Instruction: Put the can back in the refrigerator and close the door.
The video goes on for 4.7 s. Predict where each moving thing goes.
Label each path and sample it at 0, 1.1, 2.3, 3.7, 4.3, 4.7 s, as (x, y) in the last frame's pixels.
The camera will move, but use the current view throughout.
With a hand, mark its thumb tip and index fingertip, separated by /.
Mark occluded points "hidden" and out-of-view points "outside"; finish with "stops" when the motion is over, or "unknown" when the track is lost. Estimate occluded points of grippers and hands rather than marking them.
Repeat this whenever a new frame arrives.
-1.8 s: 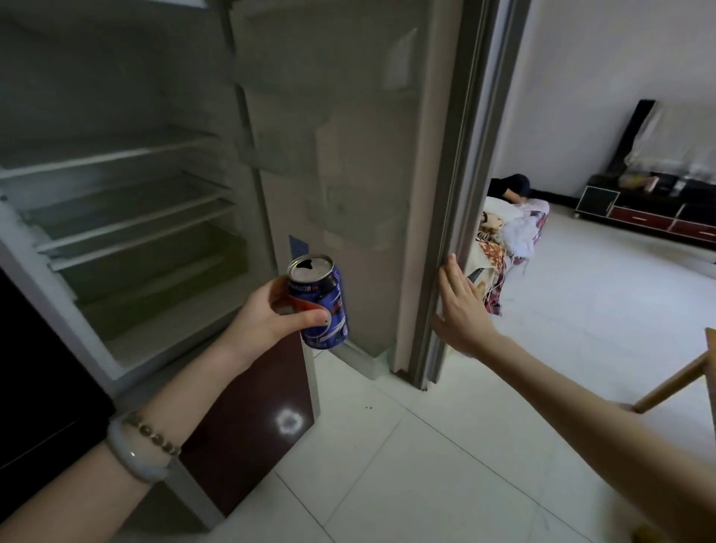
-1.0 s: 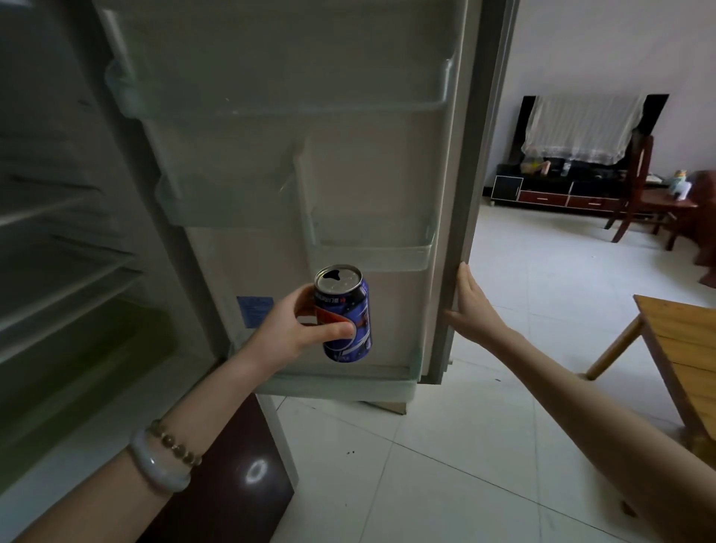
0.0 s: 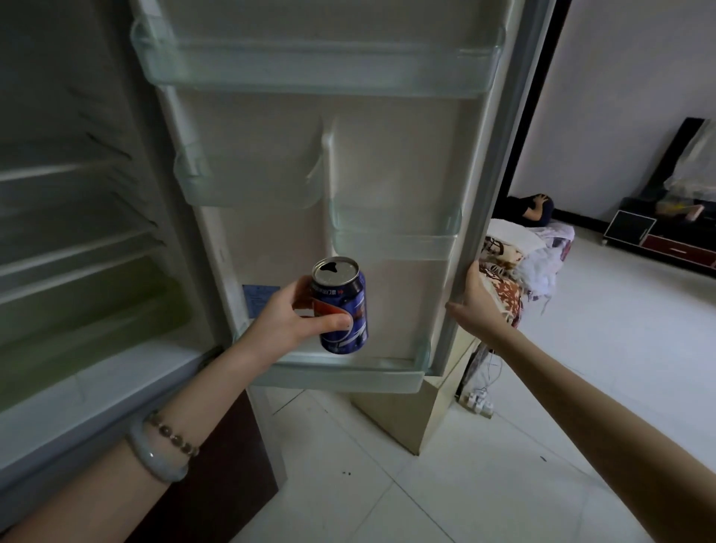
blue Pepsi can: (340, 306) (293, 318) outside outside stops
upper refrigerator door: (341, 174) (329, 182) stops
left hand: (350, 323)/(340, 288) (313, 337)/(284, 298) outside outside outside outside
right hand: (448, 306)/(477, 260) (334, 328)/(326, 314) outside outside outside outside

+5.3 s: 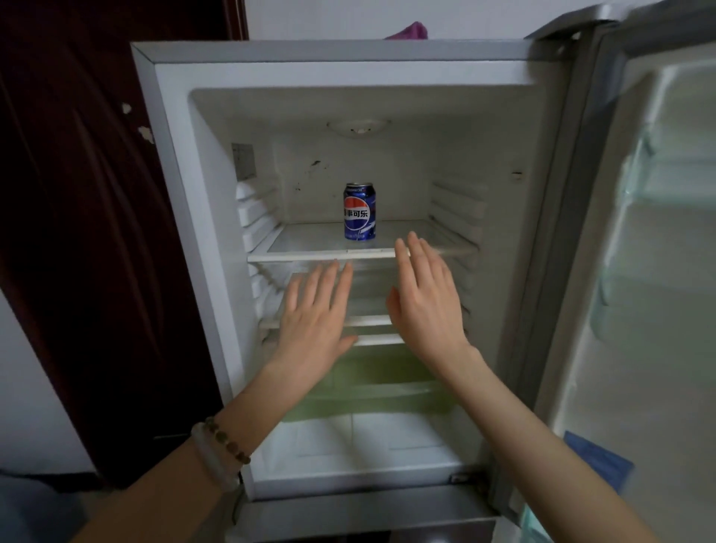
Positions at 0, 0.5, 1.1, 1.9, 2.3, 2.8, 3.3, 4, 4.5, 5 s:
left hand: (351, 349)/(340, 270) (359, 509)/(341, 383) outside unknown
right hand: (408, 290)/(403, 248) (443, 462)/(441, 374) outside unknown

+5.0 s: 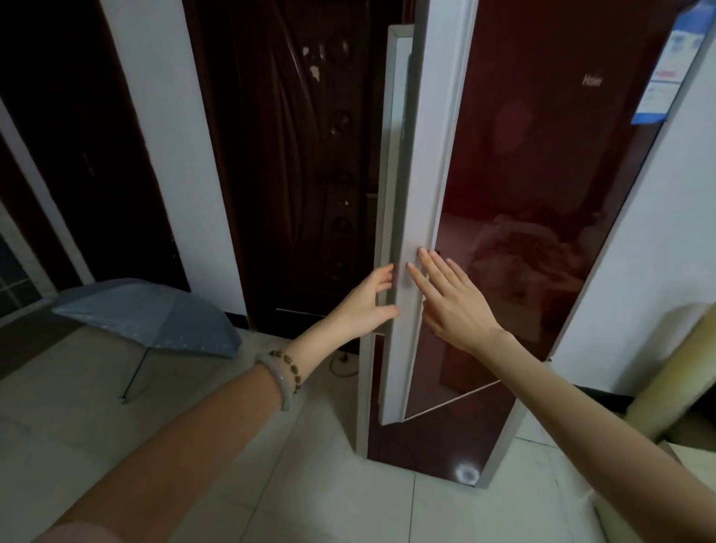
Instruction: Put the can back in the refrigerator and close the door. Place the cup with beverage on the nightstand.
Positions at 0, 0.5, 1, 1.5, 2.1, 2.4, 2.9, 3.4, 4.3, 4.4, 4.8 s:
upper refrigerator door: (526, 213) (463, 181) (438, 168) (398, 165) (398, 165) (398, 165) (398, 165) hidden hidden hidden hidden
left hand: (403, 310)/(392, 263) (359, 253)/(361, 224) (359, 230)/(364, 204) (355, 227)/(366, 201) (367, 260)/(379, 222) (371, 310)/(400, 281) (357, 436)/(404, 424) outside unknown
right hand: (429, 309)/(414, 261) (386, 259)/(376, 224) (382, 235)/(374, 207) (382, 235)/(377, 206) (376, 266)/(399, 240) (373, 320)/(406, 302) (320, 479)/(355, 501) outside unknown

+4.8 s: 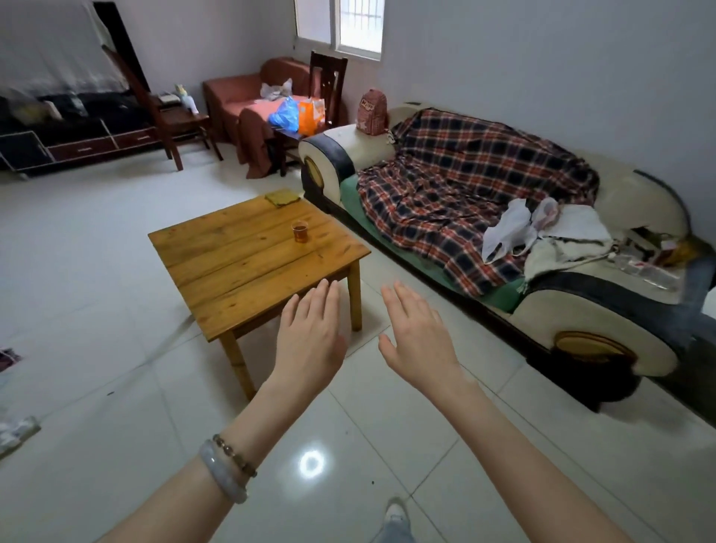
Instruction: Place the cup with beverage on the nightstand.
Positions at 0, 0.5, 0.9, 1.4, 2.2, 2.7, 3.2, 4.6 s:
clear plastic cup of beverage: (300, 232) (300, 232) (300, 232) (300, 232) (300, 232) (301, 236) (297, 233) (177, 263)
left hand: (338, 340)/(331, 289) (361, 249)/(345, 217) (335, 206)/(321, 178) (313, 184)/(299, 162) (304, 203)/(285, 197) (310, 230)/(293, 227) (306, 224)/(292, 221) (204, 235)/(165, 247)
right hand: (381, 333)/(384, 281) (386, 237)/(383, 203) (360, 193)/(353, 166) (329, 174)/(321, 152) (315, 195)/(305, 186) (313, 229)/(303, 224) (313, 228)/(303, 226) (203, 237)/(184, 246)

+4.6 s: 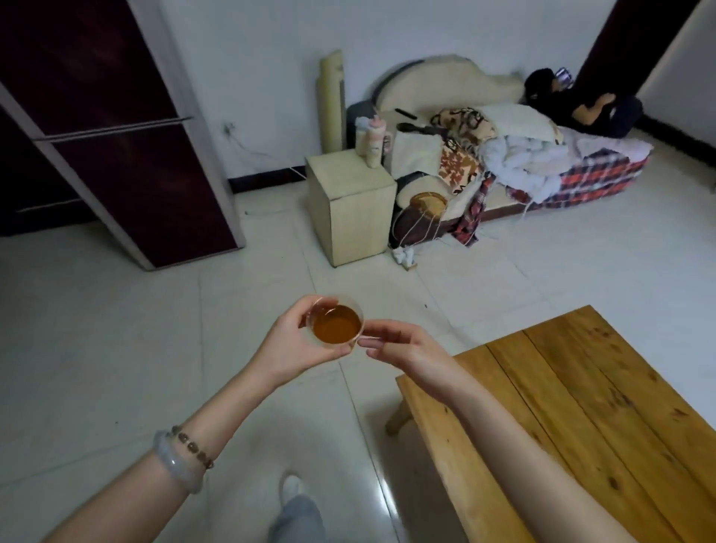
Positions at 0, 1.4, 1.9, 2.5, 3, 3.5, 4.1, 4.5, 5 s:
clear plastic cup of beverage: (336, 322) (173, 107) (192, 63) (261, 57) (312, 62) (331, 94) (345, 157) (344, 166) (343, 169)
left hand: (354, 351)/(339, 304) (181, 113)/(174, 99) (194, 70)/(194, 56) (258, 60)/(265, 50) (306, 63)/(317, 53) (324, 95)/(337, 87) (339, 156)/(350, 152) (338, 166)/(349, 161) (332, 151)/(349, 143)
right hand: (376, 353)/(358, 328) (201, 114)/(185, 108) (209, 72)/(202, 69) (267, 66)/(265, 60) (314, 66)/(314, 61) (334, 97)/(333, 94) (346, 159)/(347, 157) (347, 166)/(346, 167) (341, 149)/(348, 155)

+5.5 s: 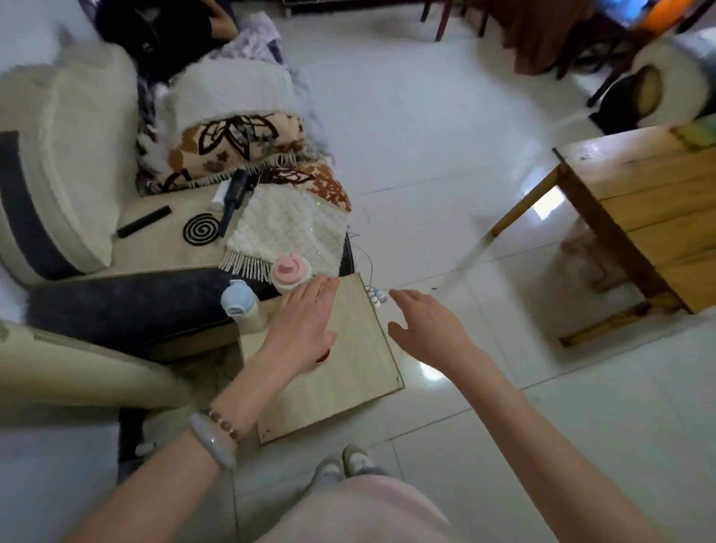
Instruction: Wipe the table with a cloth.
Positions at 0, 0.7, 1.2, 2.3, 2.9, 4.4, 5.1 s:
left hand: (337, 325)/(336, 269) (475, 406)/(529, 347) outside outside outside outside outside/(708, 165)
right hand: (391, 319)/(390, 289) (592, 430)/(644, 381) outside outside outside outside (707, 140)/(698, 131)

